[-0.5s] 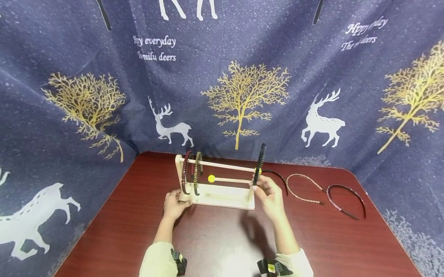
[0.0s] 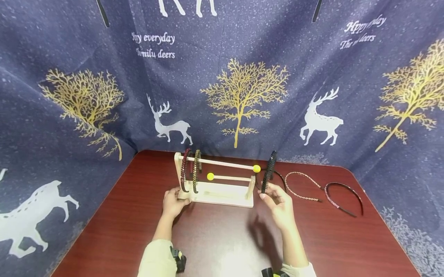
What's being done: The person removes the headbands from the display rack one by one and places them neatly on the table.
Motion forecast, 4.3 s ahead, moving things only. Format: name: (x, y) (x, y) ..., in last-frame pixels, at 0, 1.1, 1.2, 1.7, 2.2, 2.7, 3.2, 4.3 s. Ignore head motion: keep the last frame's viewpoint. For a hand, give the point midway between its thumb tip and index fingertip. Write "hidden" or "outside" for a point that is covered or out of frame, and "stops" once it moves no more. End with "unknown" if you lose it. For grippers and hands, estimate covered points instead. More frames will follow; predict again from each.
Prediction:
black toothed headband: (269, 171) (250, 208) (245, 210) (230, 220) (226, 226) stops
right hand: (262, 192) (246, 233) (242, 236) (233, 244) (228, 252) (229, 252) (224, 240) (197, 187)

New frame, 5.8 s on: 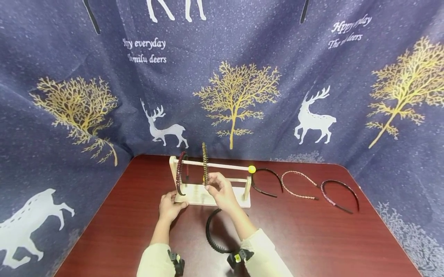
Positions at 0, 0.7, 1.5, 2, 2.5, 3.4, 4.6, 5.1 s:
golden-brown toothed headband: (205, 164) (238, 161) (254, 159) (270, 167) (277, 184) (269, 208) (267, 222) (268, 222)
right hand: (206, 184) (235, 181) (249, 178) (265, 189) (274, 207) (272, 232) (266, 243) (249, 222)

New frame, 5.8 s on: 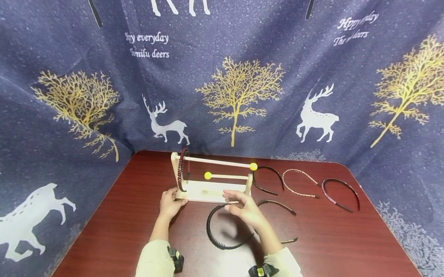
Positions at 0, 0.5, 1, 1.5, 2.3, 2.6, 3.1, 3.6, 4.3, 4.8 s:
dark red toothed headband: (182, 169) (182, 169) (182, 169) (182, 169) (186, 160) (188, 161) (217, 161) (237, 160) (267, 161) (285, 171)
right hand: (224, 201) (207, 190) (193, 183) (184, 186) (188, 178) (191, 179) (217, 179) (236, 180) (264, 181) (281, 191)

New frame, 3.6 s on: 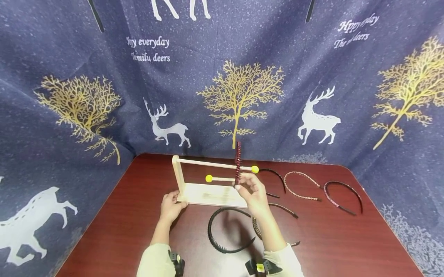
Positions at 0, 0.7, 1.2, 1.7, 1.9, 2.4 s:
dark red toothed headband: (238, 162) (268, 163) (286, 173) (298, 185) (301, 191) (306, 203)
right hand: (237, 183) (265, 184) (282, 194) (296, 208) (301, 209) (310, 225)

